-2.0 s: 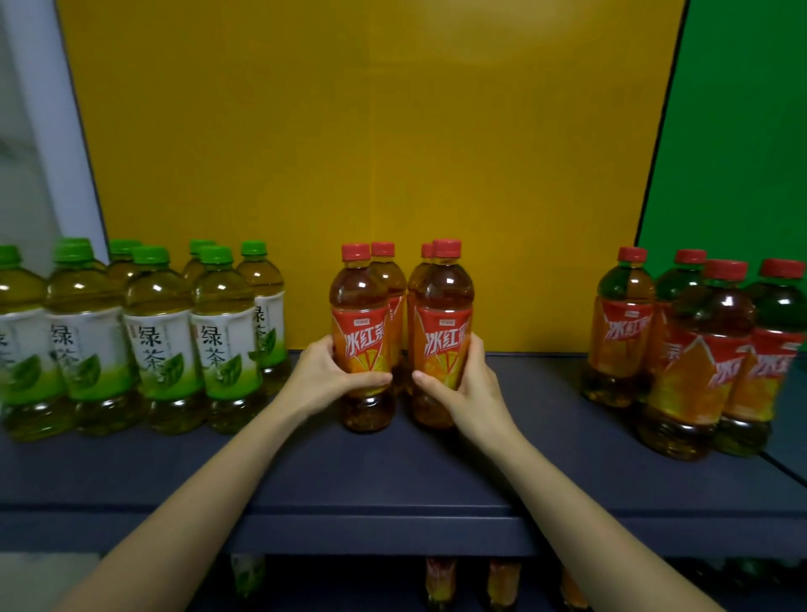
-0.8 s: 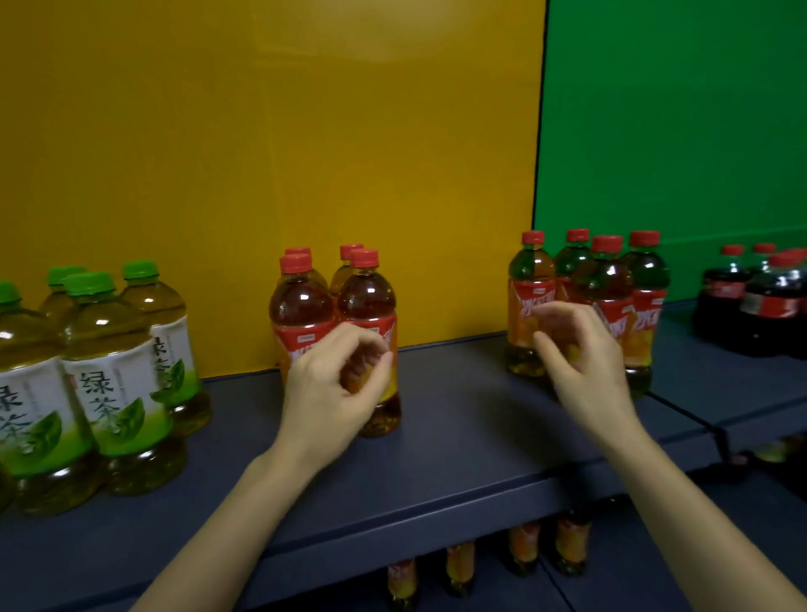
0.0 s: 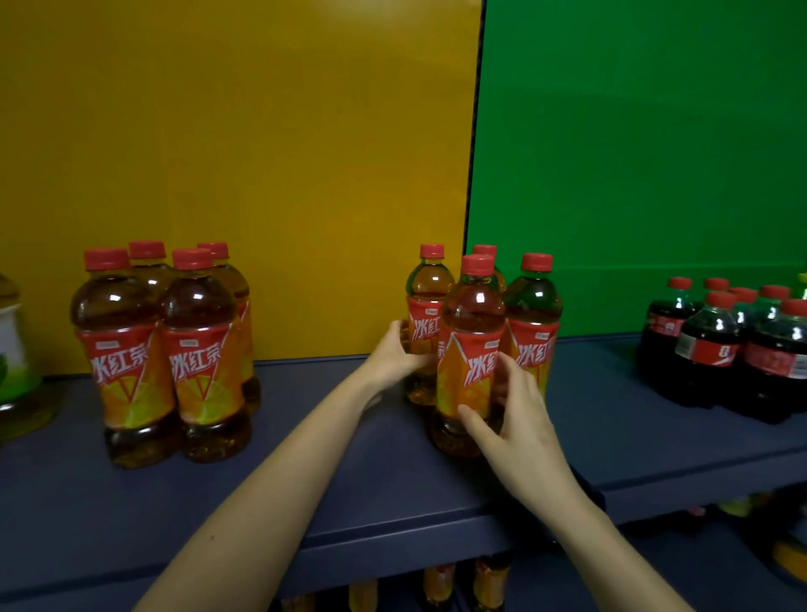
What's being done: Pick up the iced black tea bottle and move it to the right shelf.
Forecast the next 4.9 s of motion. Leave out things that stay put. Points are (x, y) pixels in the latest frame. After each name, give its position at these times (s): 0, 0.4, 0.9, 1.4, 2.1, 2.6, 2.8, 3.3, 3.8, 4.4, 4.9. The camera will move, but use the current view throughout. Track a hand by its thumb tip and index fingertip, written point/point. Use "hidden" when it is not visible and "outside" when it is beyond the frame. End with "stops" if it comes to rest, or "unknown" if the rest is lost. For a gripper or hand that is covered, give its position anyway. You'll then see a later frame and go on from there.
iced black tea bottle: (429, 323) (425, 321) (339, 329) (299, 329) (291, 328) stops
iced black tea bottle: (469, 356) (465, 359) (420, 320) (358, 325) (343, 325) (344, 316) stops
iced black tea bottle: (494, 280) (494, 280) (494, 280) (494, 280) (494, 280) (494, 280) (494, 280) (480, 323) (448, 334) (286, 357) (276, 354)
iced black tea bottle: (531, 341) (531, 341) (531, 341) (531, 341) (531, 341) (531, 341) (523, 345) (576, 332) (541, 335) (369, 348) (345, 352)
left hand: (444, 356)/(415, 320) (440, 344)/(425, 329) (368, 359)/(330, 331) (330, 357)/(294, 330) (321, 358)/(270, 325) (399, 367)/(382, 329) (457, 358)/(434, 321) (515, 354)/(459, 309) (476, 370)/(440, 322) (331, 399)/(292, 338) (318, 401)/(282, 355)
right hand: (456, 401)/(497, 340) (433, 417)/(477, 360) (380, 370)/(422, 312) (334, 370)/(363, 318) (325, 366)/(359, 321) (501, 364)/(528, 336) (483, 380)/(545, 326) (531, 356)/(568, 332) (501, 364)/(531, 329) (341, 387)/(371, 331) (329, 402)/(364, 343)

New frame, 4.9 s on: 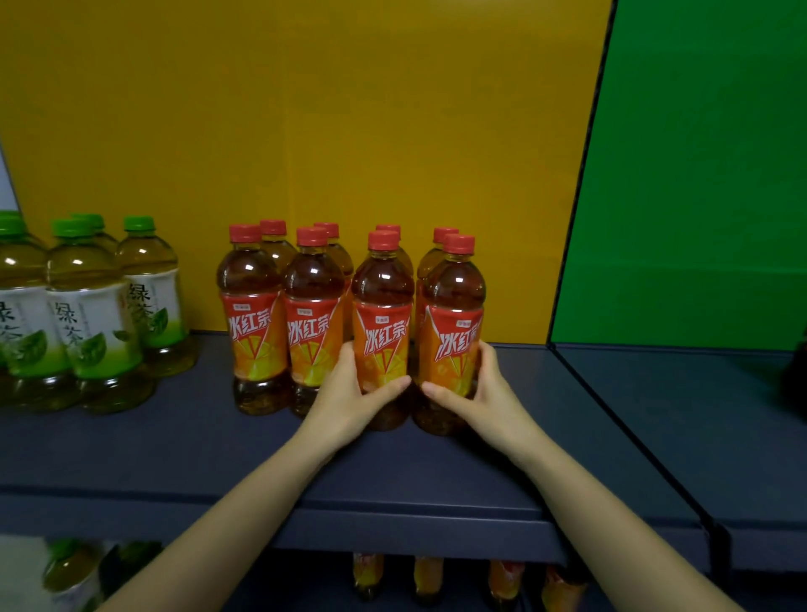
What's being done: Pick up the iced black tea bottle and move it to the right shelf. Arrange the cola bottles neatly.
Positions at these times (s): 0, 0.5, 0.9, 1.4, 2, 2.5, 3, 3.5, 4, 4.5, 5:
iced black tea bottle: (382, 329) (382, 327) (359, 334) (359, 334) (359, 334) (359, 334) (359, 334) (359, 334) (359, 334) (359, 334) hidden
iced black tea bottle: (450, 334) (442, 328) (794, 346) stops
small cola bottle: hidden hidden hidden outside outside outside outside outside (759, 361) (701, 335) (708, 336)
small cola bottle: hidden hidden hidden outside outside outside outside outside outside (743, 339) (752, 339)
left hand: (410, 380)/(378, 333) (396, 378)/(377, 338) (376, 392)/(364, 352) (552, 446)/(531, 433) outside outside outside outside (765, 393)/(722, 341) (701, 367)/(663, 324) (703, 368)/(663, 324)
right hand: (421, 382)/(457, 329) (424, 382)/(449, 337) (476, 394)/(482, 366) outside outside outside outside outside (799, 392)/(796, 349) (701, 364)/(715, 335) (698, 373)/(717, 338)

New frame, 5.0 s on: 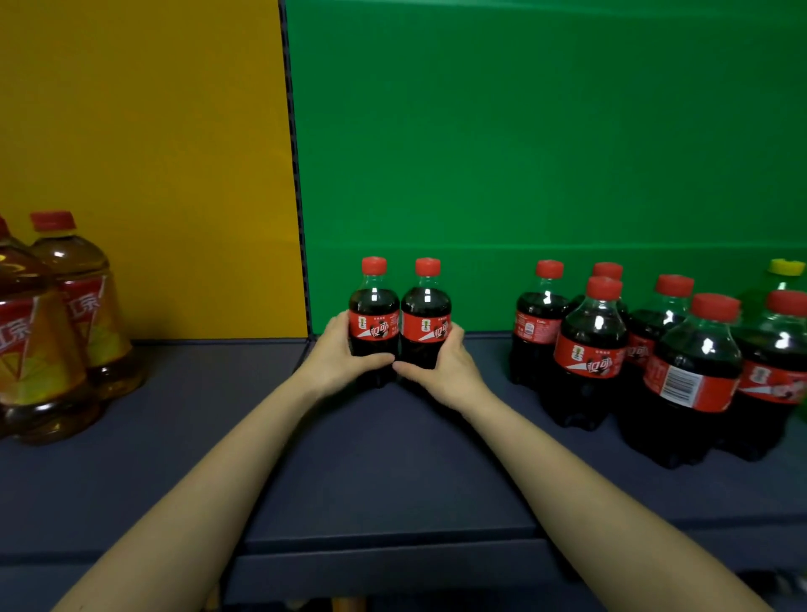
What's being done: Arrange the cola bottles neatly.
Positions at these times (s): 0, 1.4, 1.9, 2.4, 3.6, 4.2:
small cola bottle: (373, 323) (380, 300) stops
small cola bottle: (425, 323) (421, 298) stops
small cola bottle: (590, 353) (583, 358) (452, 328) (369, 350) stops
small cola bottle: (690, 380) (676, 386) (557, 339) (440, 344) (430, 347) (430, 347)
small cola bottle: (613, 293) (613, 293) (613, 293) (613, 293) (613, 293) (599, 326)
left hand: (394, 358)/(373, 310) (610, 398)/(568, 339) (474, 369)/(448, 315) (389, 388)/(368, 333) (388, 335)/(378, 320) (565, 364)/(517, 311)
right hand: (392, 363)/(439, 322) (650, 440)/(667, 381) (517, 380)/(547, 331) (409, 383)/(441, 332) (508, 367)/(516, 344) (587, 361)/(624, 327)

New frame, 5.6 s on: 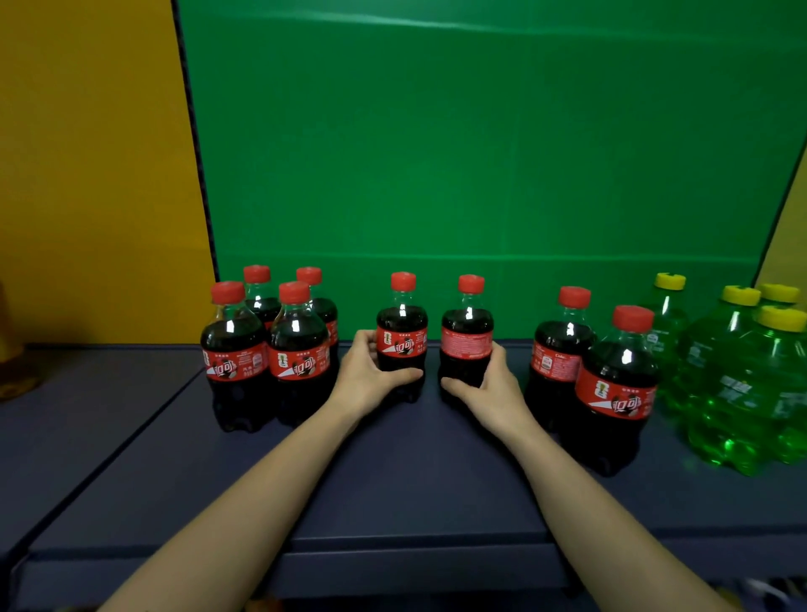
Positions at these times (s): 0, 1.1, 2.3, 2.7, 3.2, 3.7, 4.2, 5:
small cola bottle: (402, 337) (395, 337) (373, 330) (376, 297) stops
small cola bottle: (467, 338) (450, 341) (423, 331) (420, 321) stops
small cola bottle: (560, 357) (560, 357) (560, 357) (560, 357) (550, 357) (552, 354) (501, 352) (450, 365)
small cola bottle: (615, 390) (615, 390) (615, 390) (615, 390) (616, 383) (654, 381) (645, 382) (589, 379)
left hand: (421, 371)/(388, 334) (412, 369)/(380, 334) (388, 361)/(349, 327) (426, 396)/(379, 336) (568, 406)/(540, 344) (621, 391)/(543, 337) (571, 382)/(513, 327) (488, 414)/(467, 351)
right hand: (442, 378)/(474, 341) (426, 377)/(460, 335) (402, 372)/(436, 329) (461, 396)/(470, 351) (567, 419)/(630, 354) (607, 413)/(662, 372) (603, 412)/(647, 368) (549, 414)/(585, 365)

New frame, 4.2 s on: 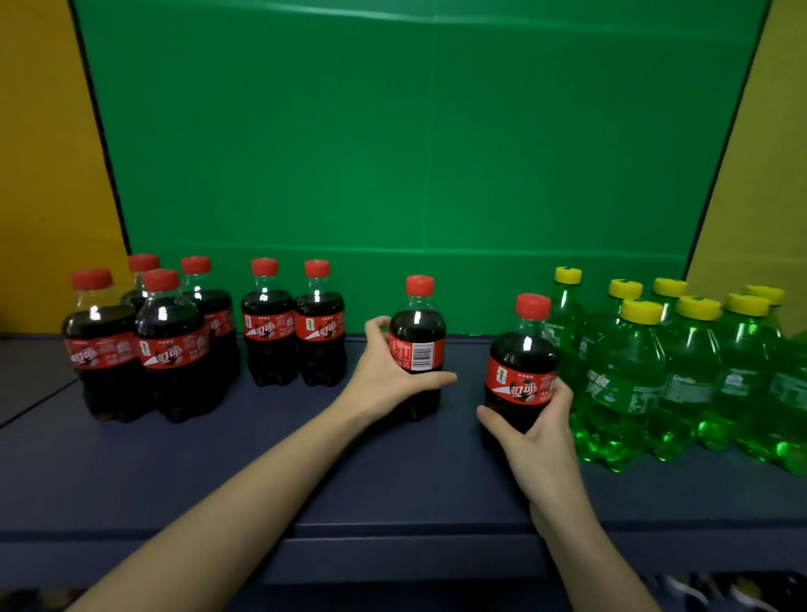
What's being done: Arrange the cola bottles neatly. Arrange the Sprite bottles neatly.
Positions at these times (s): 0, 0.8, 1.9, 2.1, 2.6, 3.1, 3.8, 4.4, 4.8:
small cola bottle: (416, 347) (345, 360) (242, 353) stops
small cola bottle: (521, 376) (460, 373) (308, 348) stops
green Sprite bottle: (562, 318) (562, 318) (562, 318) (562, 318) (562, 318) (562, 318) (534, 332) (448, 337) (441, 332)
green Sprite bottle: (623, 385) (623, 385) (623, 385) (623, 385) (623, 385) (623, 385) (590, 382) (511, 345) (502, 334)
left hand: (450, 376)/(402, 320) (358, 407)/(348, 344) (252, 392)/(226, 374) (252, 385)/(225, 372) (235, 399)/(239, 412) (533, 384)/(510, 340) (550, 367)/(530, 328) (471, 373)/(436, 333) (468, 368)/(433, 326)
right hand: (476, 407)/(528, 362) (416, 407)/(464, 358) (284, 396)/(327, 341) (284, 397)/(326, 340) (421, 397)/(420, 373) (595, 426)/(665, 371) (560, 429)/(617, 370) (491, 377)/(528, 333) (475, 364)/(512, 334)

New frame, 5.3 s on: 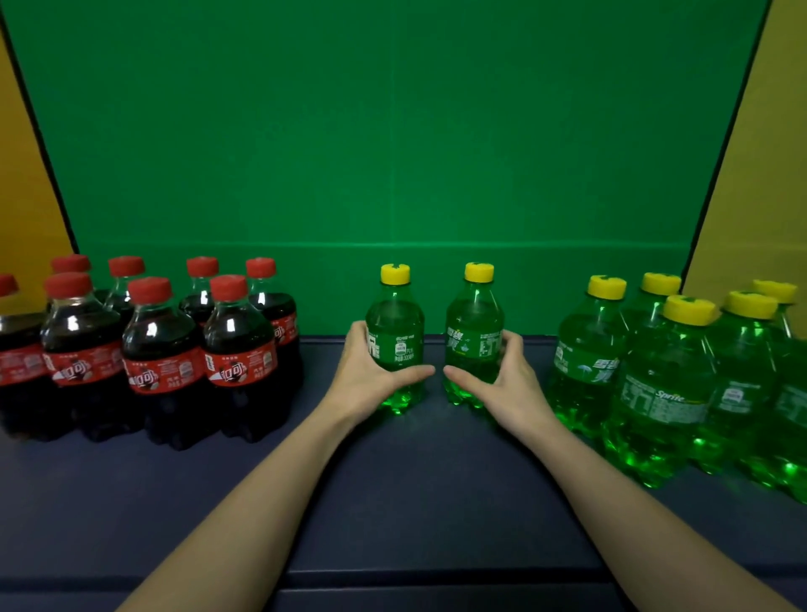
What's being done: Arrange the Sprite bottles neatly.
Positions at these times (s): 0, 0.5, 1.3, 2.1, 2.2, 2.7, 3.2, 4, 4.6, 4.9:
green Sprite bottle: (474, 336) (473, 335) (473, 336) (455, 328) (455, 329) (483, 322) stops
green Sprite bottle: (590, 357) (590, 357) (590, 357) (590, 357) (590, 357) (590, 357) (581, 357) (490, 351) (400, 361) (400, 360)
green Sprite bottle: (664, 390) (664, 390) (664, 390) (664, 390) (664, 390) (664, 390) (662, 399) (588, 395) (469, 365) (470, 365)
left hand: (433, 370)/(391, 330) (422, 379)/(393, 330) (433, 379)/(379, 324) (427, 364)/(388, 326) (427, 363)/(387, 326) (486, 375)/(469, 344) (600, 408)/(566, 343) (534, 396)/(489, 337) (422, 396)/(404, 348) (423, 407)/(395, 355)
right hand: (447, 366)/(492, 325) (450, 369)/(485, 326) (450, 369)/(487, 323) (446, 364)/(477, 314) (444, 364)/(477, 314) (636, 429)/(653, 396) (631, 447)/(689, 393) (545, 453)/(570, 392) (429, 407)/(481, 363) (465, 427)/(468, 369)

